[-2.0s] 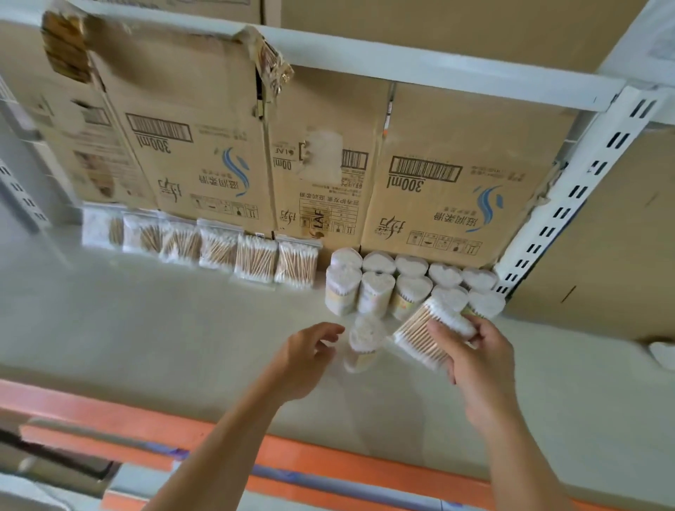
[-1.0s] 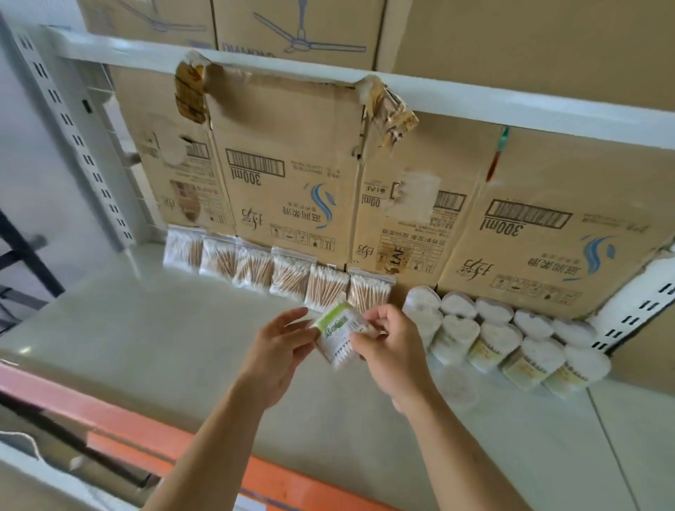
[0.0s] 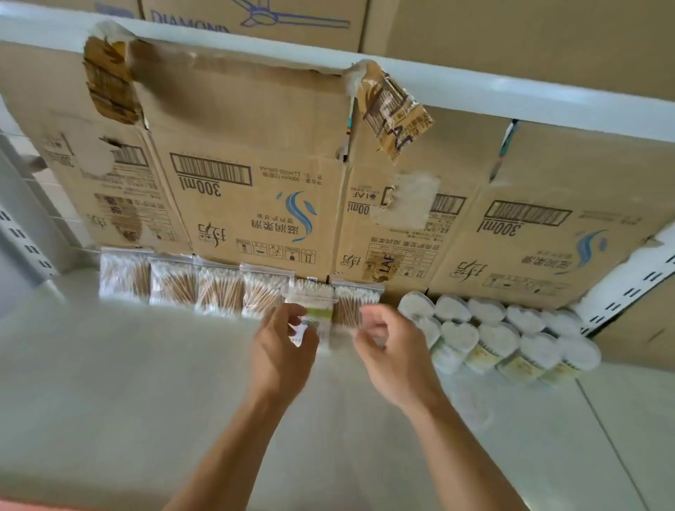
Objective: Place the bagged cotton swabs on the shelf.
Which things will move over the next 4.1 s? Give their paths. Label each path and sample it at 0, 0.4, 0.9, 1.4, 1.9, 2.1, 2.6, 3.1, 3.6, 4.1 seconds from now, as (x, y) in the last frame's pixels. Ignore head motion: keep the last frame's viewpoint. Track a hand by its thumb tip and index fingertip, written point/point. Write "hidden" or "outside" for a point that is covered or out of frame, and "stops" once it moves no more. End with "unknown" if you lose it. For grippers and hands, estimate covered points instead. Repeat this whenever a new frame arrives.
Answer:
heart-shaped cotton swab tube: (470, 407) (465, 410) (433, 383) (425, 371) (435, 370) stops
green-label bag of cotton swabs: hidden hidden hidden hidden outside outside outside outside outside (648, 428)
left hand: (308, 326)/(304, 310) (474, 461)/(454, 411) (418, 390)/(424, 378) (424, 379)/(425, 358) (622, 436)/(609, 407) outside outside outside outside (660, 439)/(631, 456)
right hand: (352, 328)/(356, 305) (488, 399)/(482, 385) (450, 383)/(453, 374) (446, 374)/(445, 365) (639, 422)/(630, 406) outside outside outside outside outside

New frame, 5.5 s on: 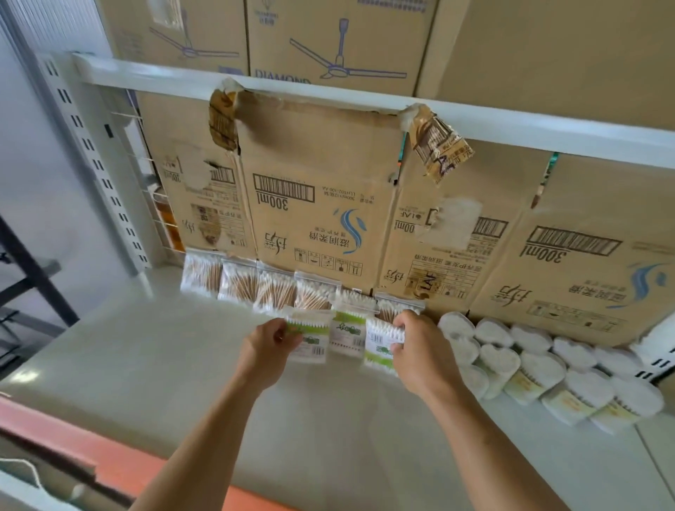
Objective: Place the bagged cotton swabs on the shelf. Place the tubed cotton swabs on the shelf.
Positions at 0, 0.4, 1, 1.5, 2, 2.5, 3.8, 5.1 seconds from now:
green-label bag of cotton swabs: (307, 336) (309, 321) (306, 317) stops
green-label bag of cotton swabs: (384, 346) (384, 340) (384, 338) (385, 335) (390, 330) (396, 338) stops
left hand: (297, 336)/(287, 347) (296, 316)/(299, 319) (301, 322)/(279, 301) (359, 349)/(361, 306) (375, 345)/(367, 305) (609, 390)/(569, 333) outside outside
right hand: (398, 342)/(394, 323) (413, 336)/(403, 320) (409, 340)/(404, 332) (395, 339)/(401, 325) (404, 337)/(411, 301) (635, 403)/(666, 380) outside outside

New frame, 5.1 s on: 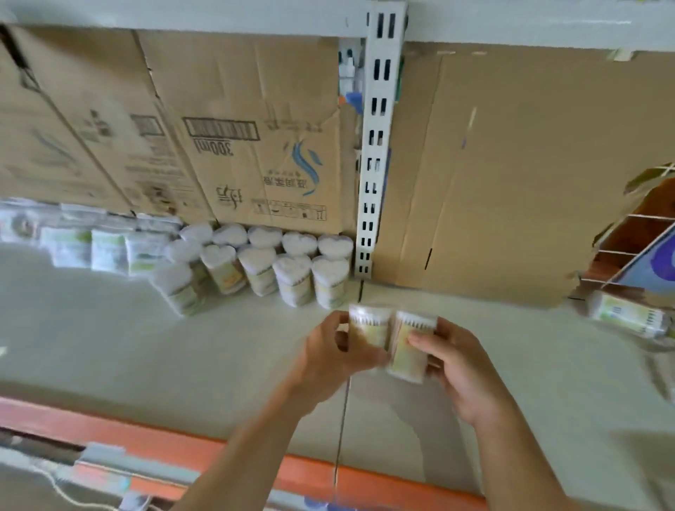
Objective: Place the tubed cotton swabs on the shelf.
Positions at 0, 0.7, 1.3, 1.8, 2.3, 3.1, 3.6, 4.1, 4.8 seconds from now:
heart-shaped cotton swab tube: (368, 333) (208, 313) (213, 298) (212, 290) stops
heart-shaped cotton swab tube: (410, 346) (239, 309) (241, 298) (246, 294) stops
heart-shaped cotton swab tube: outside outside outside outside outside outside outside outside (308, 350)
green-label bag of cotton swabs: outside outside outside outside outside outside outside outside (385, 350)
left hand: (387, 358)/(366, 326) (223, 337)/(207, 305) (214, 319)/(208, 312) (212, 301)/(204, 313) (208, 315)/(206, 319) (506, 360)/(498, 306) outside (643, 435)/(636, 427) (328, 366)/(313, 337)
right hand: (403, 340)/(400, 323) (230, 321)/(265, 285) (226, 307)/(269, 280) (226, 302)/(271, 275) (221, 307)/(273, 277) (625, 413)/outside outside outside (389, 362)/(387, 347)

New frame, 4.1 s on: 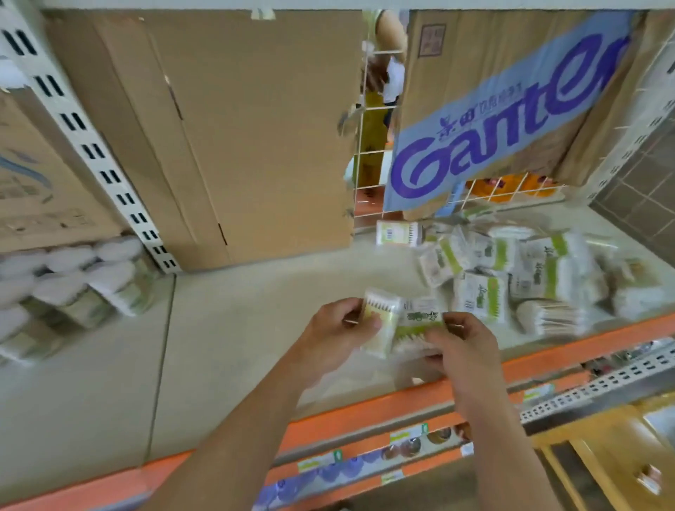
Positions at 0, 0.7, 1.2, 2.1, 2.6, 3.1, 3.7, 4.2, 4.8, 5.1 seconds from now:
heart-shaped cotton swab tube: (379, 322) (65, 366) outside outside stops
green-label bag of cotton swabs: (419, 326) (158, 338) (1, 364) outside outside outside outside outside outside outside
left hand: (383, 320)/(384, 316) (98, 374)/(85, 351) outside outside outside outside outside outside outside outside
right hand: (427, 334)/(430, 321) (182, 345)/(179, 332) (39, 365)/(35, 353) outside outside outside outside outside outside outside/(4, 314)

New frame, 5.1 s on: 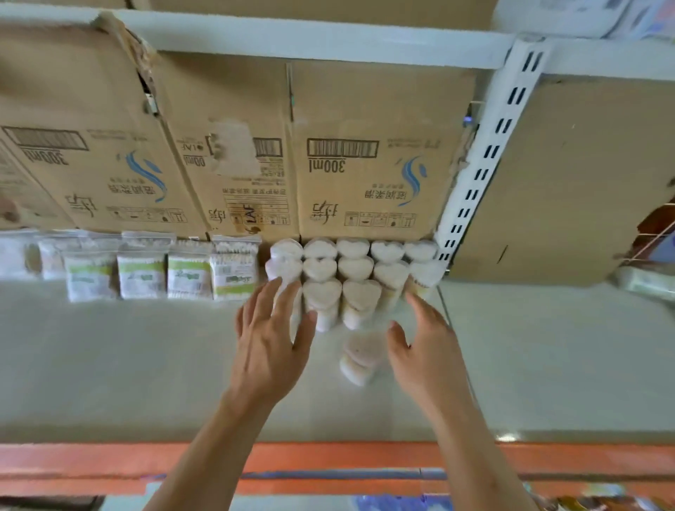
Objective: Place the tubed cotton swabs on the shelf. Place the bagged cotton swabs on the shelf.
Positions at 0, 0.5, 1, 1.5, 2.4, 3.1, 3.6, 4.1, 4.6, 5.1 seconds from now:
heart-shaped cotton swab tube: (362, 357) (397, 335) (398, 306) stops
green-label bag of cotton swabs: hidden hidden hidden outside outside outside (628, 321) (403, 351) (280, 360) (156, 335)
green-label bag of cotton swabs: hidden hidden hidden outside outside outside outside (460, 335) (368, 334) (228, 330)
left hand: (310, 311)/(296, 285) (382, 328)/(386, 334) (406, 318)/(415, 312) (462, 309)/(458, 292) outside outside (552, 329)/(532, 346) (386, 352)/(360, 359) (278, 366)/(260, 384) (174, 342)/(173, 352)
right hand: (389, 322)/(402, 289) (408, 340)/(404, 330) (401, 308)/(401, 299) (501, 326)/(511, 298) outside outside (605, 326)/(600, 311) (433, 327)/(429, 310) (362, 339)/(367, 319) (263, 314)/(267, 298)

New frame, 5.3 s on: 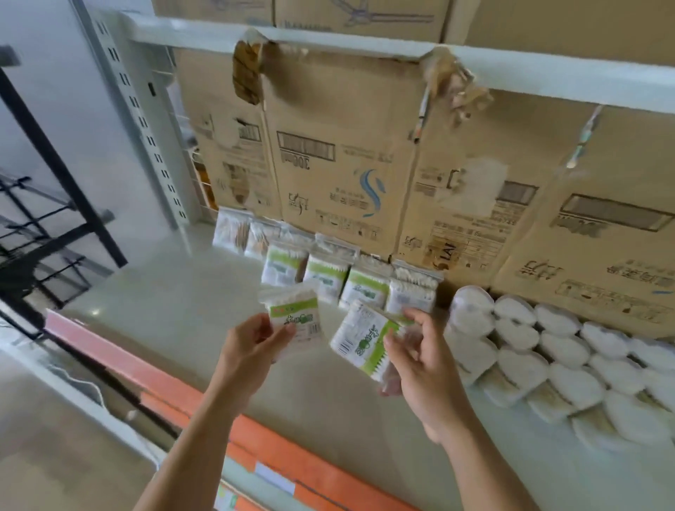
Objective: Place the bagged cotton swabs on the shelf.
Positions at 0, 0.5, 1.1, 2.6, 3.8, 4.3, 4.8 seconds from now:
green-label bag of cotton swabs: (293, 315) (213, 265) (206, 234) (216, 235) hidden hidden hidden
green-label bag of cotton swabs: (368, 340) (254, 275) (224, 237) (248, 245) hidden hidden hidden
left hand: (294, 323)/(284, 334) (223, 281)/(209, 293) (206, 242)/(210, 249) (364, 310)/(365, 287) outside outside outside
right hand: (384, 334)/(396, 310) (283, 287)/(282, 274) (252, 243)/(249, 234) (406, 317)/(431, 278) outside outside outside

